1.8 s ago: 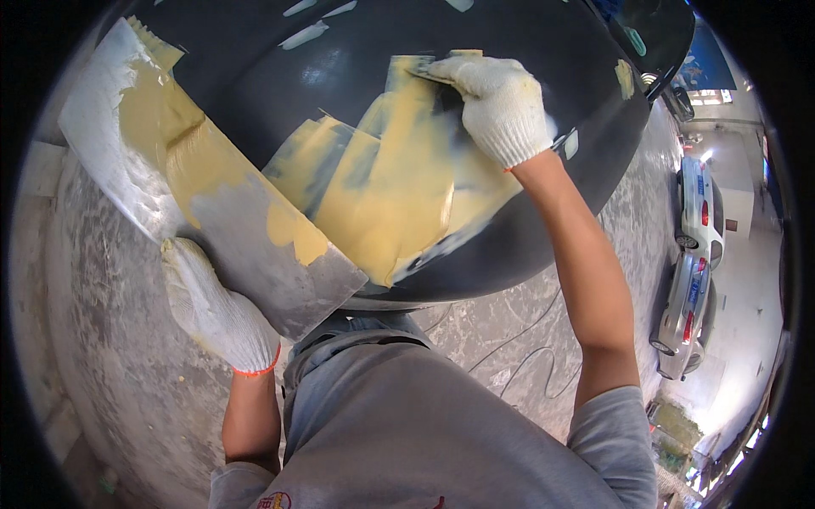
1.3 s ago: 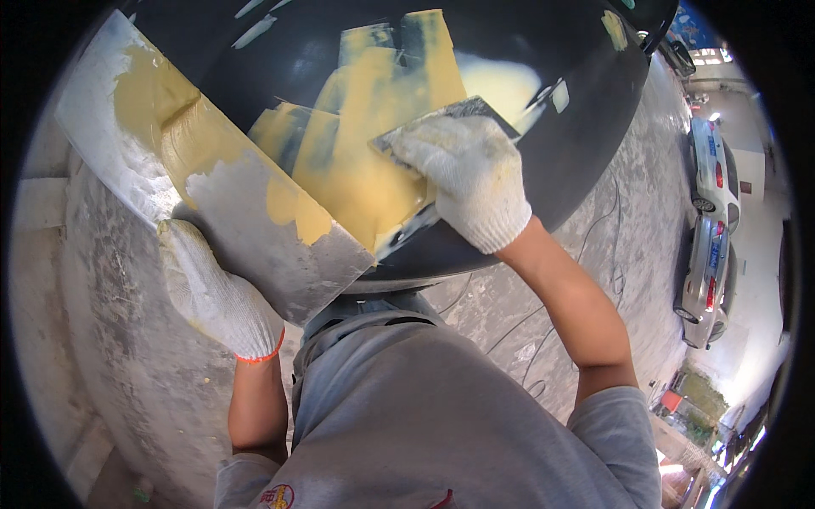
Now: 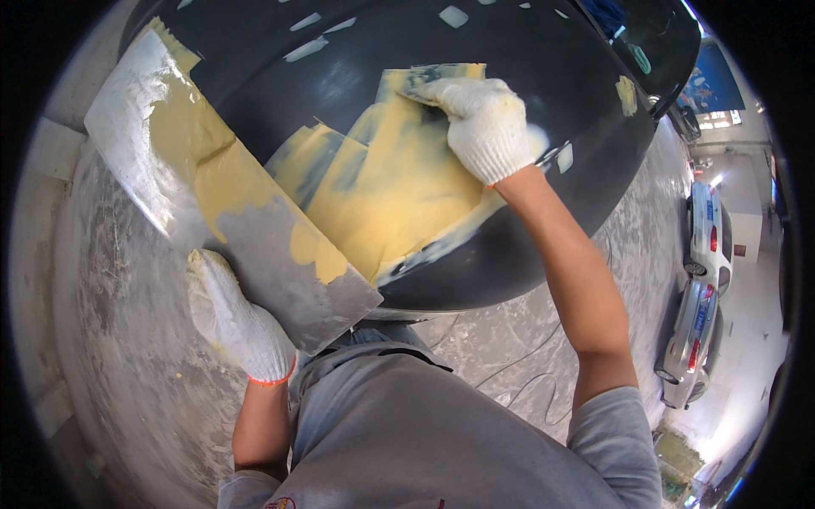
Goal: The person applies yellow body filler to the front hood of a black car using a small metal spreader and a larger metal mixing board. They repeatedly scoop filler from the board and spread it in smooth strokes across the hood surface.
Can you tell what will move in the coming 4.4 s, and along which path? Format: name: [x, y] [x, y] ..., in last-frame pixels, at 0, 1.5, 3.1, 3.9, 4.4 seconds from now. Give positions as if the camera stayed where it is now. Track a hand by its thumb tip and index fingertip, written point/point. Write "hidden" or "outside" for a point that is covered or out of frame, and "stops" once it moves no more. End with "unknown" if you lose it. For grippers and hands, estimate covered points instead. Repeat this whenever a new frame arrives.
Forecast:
large metal mixing board: [223, 201] [181, 219] [256, 141] [239, 248] [245, 248]
small metal spreader: [430, 94] [456, 100] [457, 299] [491, 65] [481, 92]
left hand: [204, 265]/[204, 248] [145, 256]/[172, 237] [253, 210]/[261, 203] [244, 302]/[244, 284] [243, 291]/[238, 282]
right hand: [454, 103]/[420, 92] [480, 123]/[456, 94] [467, 317]/[441, 295] [510, 73]/[483, 60] [500, 99]/[469, 87]

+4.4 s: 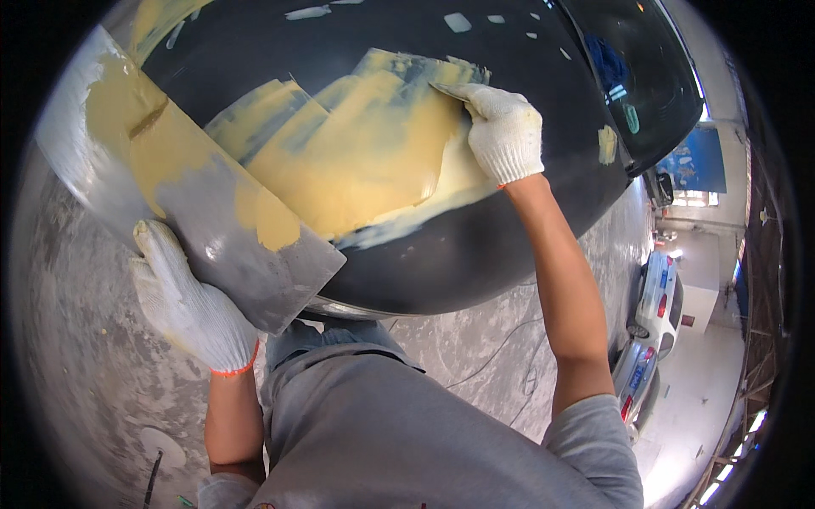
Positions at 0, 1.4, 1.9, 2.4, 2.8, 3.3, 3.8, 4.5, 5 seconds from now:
large metal mixing board: [176, 188] [199, 170] [220, 149] [237, 143] [224, 151] [236, 156] [277, 130] [381, 121] [184, 138]
small metal spreader: [458, 95] [473, 70] [472, 117] [490, 178] [519, 156] [493, 78] [509, 146] [494, 249] [484, 79]
left hand: [160, 232]/[160, 225] [166, 217]/[169, 204] [179, 194]/[193, 184] [197, 193]/[204, 184] [192, 201]/[202, 190] [209, 213]/[213, 200] [238, 179]/[240, 170] [338, 159]/[342, 158] [143, 178]/[182, 171]
right hand: [476, 107]/[448, 88] [491, 78]/[474, 65] [489, 125]/[461, 111] [478, 199]/[460, 175] [526, 174]/[508, 150] [510, 89]/[490, 76] [511, 162]/[493, 146] [494, 282]/[519, 244] [499, 97]/[481, 72]

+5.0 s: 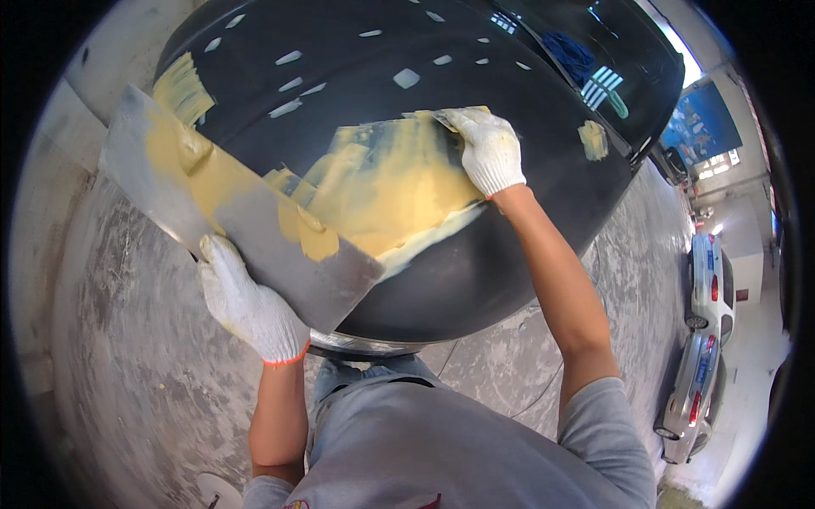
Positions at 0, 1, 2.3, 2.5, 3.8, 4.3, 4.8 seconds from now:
large metal mixing board: [232, 214] [286, 208] [322, 200] [330, 196] [156, 305] [163, 326] [185, 304]
small metal spreader: [452, 121] [475, 113] [497, 154] [520, 184] [415, 283] [413, 261] [413, 265]
left hand: [207, 241]/[234, 236] [266, 243]/[273, 234] [296, 228]/[305, 230] [303, 221]/[311, 220] [131, 325]/[151, 321] [143, 344]/[164, 345] [163, 321]/[184, 329]
right hand: [469, 132]/[447, 115] [491, 120]/[473, 106] [514, 156]/[494, 151] [524, 193]/[507, 182] [428, 298]/[409, 279] [408, 282]/[385, 264] [406, 288]/[380, 270]

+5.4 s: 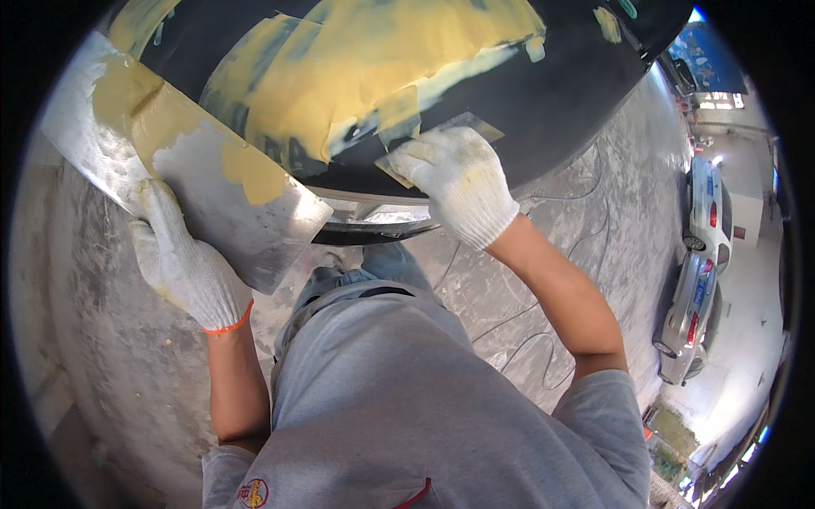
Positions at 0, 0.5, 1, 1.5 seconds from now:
large metal mixing board: [181, 163] [183, 167] [219, 130] [214, 138]
small metal spreader: [438, 150] [452, 100] [455, 137] [474, 93]
left hand: [148, 186]/[173, 192] [154, 185]/[180, 194] [184, 141]/[211, 162] [181, 155]/[201, 168]
right hand: [424, 175]/[398, 157] [447, 127]/[418, 103] [439, 169]/[419, 148] [468, 118]/[443, 94]

